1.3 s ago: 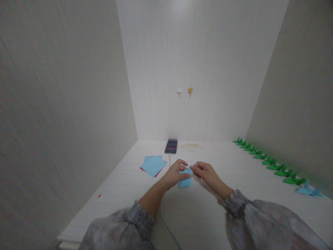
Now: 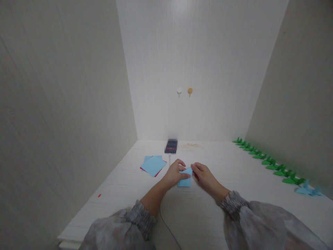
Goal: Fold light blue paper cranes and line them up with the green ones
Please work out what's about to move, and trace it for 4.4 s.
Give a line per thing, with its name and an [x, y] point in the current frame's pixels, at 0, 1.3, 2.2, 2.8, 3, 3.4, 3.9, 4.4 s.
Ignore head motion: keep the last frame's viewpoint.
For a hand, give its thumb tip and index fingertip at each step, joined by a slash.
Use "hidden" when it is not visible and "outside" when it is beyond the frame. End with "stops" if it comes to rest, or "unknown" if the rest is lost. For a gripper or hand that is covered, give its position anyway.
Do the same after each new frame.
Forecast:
light blue folded origami paper: [185, 178] [189, 173] [192, 171] [191, 171] [191, 171] [191, 171] [191, 170] [190, 168]
left hand: [191, 177]/[185, 167] [191, 181]/[183, 167] [189, 184]/[185, 168] [190, 180]/[184, 167] [189, 178]/[184, 167] [190, 178]/[185, 167] [191, 178]/[186, 164] [188, 174]/[183, 164]
right hand: [191, 165]/[194, 174] [189, 169]/[194, 175] [192, 167]/[197, 174] [192, 166]/[197, 173] [192, 165]/[197, 173] [193, 165]/[195, 172] [193, 164]/[194, 171] [194, 163]/[193, 167]

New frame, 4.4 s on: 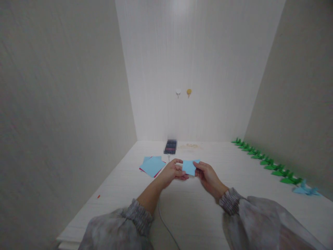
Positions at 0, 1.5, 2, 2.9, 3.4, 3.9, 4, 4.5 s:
left hand: [187, 173]/[183, 164] [184, 164]/[182, 165] [181, 163]/[180, 162] [185, 163]/[183, 163] [186, 165]/[184, 163] [185, 165]/[186, 163] [185, 164]/[186, 164] [185, 168]/[183, 160]
right hand: [194, 162]/[193, 167] [190, 166]/[188, 166] [191, 165]/[189, 167] [190, 165]/[187, 166] [190, 167]/[188, 167] [191, 166]/[188, 165] [191, 166]/[188, 165] [191, 170]/[188, 170]

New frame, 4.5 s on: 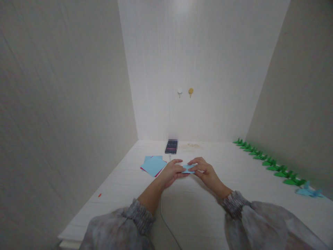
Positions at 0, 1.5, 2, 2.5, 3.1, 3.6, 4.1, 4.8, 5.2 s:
left hand: [186, 169]/[184, 161] [187, 174]/[186, 160] [189, 174]/[185, 161] [189, 175]/[185, 162] [189, 174]/[185, 162] [190, 174]/[184, 164] [188, 171]/[181, 161] stops
right hand: [192, 171]/[188, 172] [193, 168]/[196, 172] [192, 168]/[194, 170] [192, 167]/[195, 170] [192, 167]/[195, 169] [191, 168]/[196, 166] [193, 163]/[192, 164] [191, 166]/[196, 174] [192, 166]/[196, 174]

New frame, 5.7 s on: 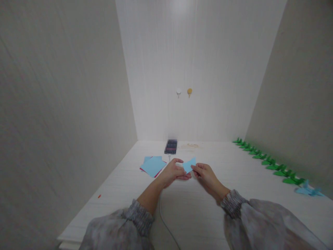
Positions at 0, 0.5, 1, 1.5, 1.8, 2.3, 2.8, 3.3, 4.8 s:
light blue folded origami paper: [189, 166] [188, 166] [187, 165] [187, 165] [186, 165] [188, 167] [188, 177] [188, 172] [188, 173]
left hand: [188, 172]/[183, 162] [188, 173]/[181, 164] [189, 171]/[180, 162] [188, 172]/[179, 162] [188, 172]/[179, 162] [189, 175]/[181, 164] [184, 182]/[181, 170] [186, 166]/[183, 165] [187, 162]/[183, 164]
right hand: [192, 165]/[196, 174] [191, 165]/[195, 173] [190, 167]/[194, 175] [190, 166]/[190, 174] [192, 164]/[190, 174] [190, 167]/[191, 174] [191, 169]/[189, 165] [189, 168]/[189, 167] [190, 169]/[183, 163]

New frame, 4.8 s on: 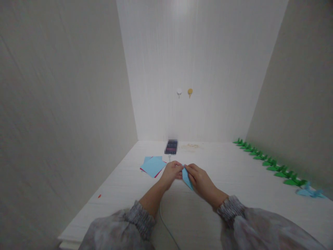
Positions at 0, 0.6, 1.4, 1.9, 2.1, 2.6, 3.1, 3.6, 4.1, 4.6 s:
right hand: [189, 173]/[181, 166] [187, 173]/[180, 165] [188, 174]/[180, 166] [187, 174]/[180, 166] [186, 175]/[179, 167] [186, 176]/[179, 169] [187, 170]/[185, 173] [187, 171]/[185, 174] [189, 169]/[187, 172] [189, 170]/[189, 173]

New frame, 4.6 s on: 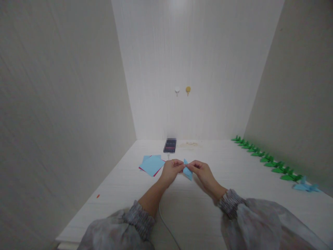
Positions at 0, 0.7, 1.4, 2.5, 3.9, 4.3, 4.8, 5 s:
light blue folded origami paper: [187, 171] [187, 177] [186, 178] [184, 176] [184, 173] [183, 170] [184, 169] [184, 167]
left hand: [187, 166]/[185, 166] [186, 163]/[185, 165] [186, 163]/[184, 167] [182, 161]/[180, 168] [188, 168]/[181, 160] [186, 166]/[178, 159] [187, 165]/[182, 160] [188, 167]/[181, 159]
right hand: [188, 165]/[188, 169] [187, 167]/[188, 172] [186, 167]/[187, 174] [185, 169]/[188, 177] [186, 168]/[188, 164] [185, 169]/[187, 164] [187, 167]/[186, 164] [189, 165]/[187, 161]

